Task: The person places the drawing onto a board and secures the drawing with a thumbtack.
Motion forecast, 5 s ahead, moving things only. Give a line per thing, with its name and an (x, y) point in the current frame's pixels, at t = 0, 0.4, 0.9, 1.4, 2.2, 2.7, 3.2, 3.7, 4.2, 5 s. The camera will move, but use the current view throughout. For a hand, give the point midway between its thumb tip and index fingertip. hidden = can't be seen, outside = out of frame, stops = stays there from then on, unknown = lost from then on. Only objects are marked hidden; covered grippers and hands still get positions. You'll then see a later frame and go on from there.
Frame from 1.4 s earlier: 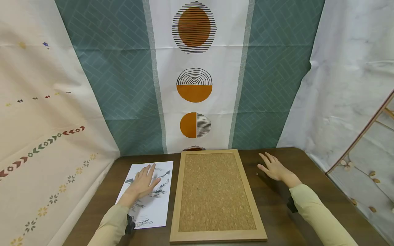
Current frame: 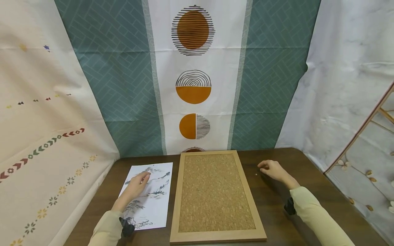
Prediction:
ink landscape drawing on white paper: (145, 195) (145, 195) (145, 195) (145, 195) (145, 195) (145, 194) (145, 192) (143, 189) (144, 186) (149, 181)
small thumbtack: (256, 174) (256, 174) (256, 174) (256, 174) (256, 170) (255, 168) (254, 167) stops
left hand: (148, 174) (146, 177) (141, 180) (132, 183) (123, 186) (123, 188) (120, 189) (115, 184) (116, 183) (124, 184)

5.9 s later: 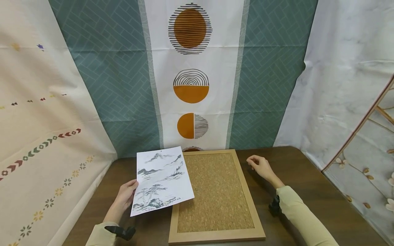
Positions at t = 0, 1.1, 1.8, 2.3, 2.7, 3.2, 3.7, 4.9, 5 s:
ink landscape drawing on white paper: (161, 180) (175, 181) (184, 183) (193, 184) (199, 184) (205, 185) (209, 188) stops
small thumbtack: (247, 161) (243, 161) (242, 161) (238, 161) (236, 161) (233, 162) (230, 162) (220, 161) (218, 161)
left hand: (137, 181) (149, 181) (159, 181) (168, 180) (175, 179) (181, 179) (183, 181) stops
right hand: (246, 161) (242, 162) (241, 161) (237, 162) (234, 163) (232, 163) (229, 163) (218, 162) (217, 162)

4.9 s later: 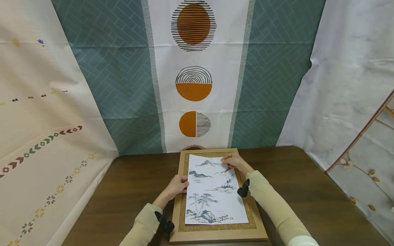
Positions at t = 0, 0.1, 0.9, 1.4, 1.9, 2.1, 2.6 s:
small thumbtack: (222, 161) (220, 160) (212, 159) stops
right hand: (220, 161) (219, 161) (211, 159) (210, 158) (212, 160) stops

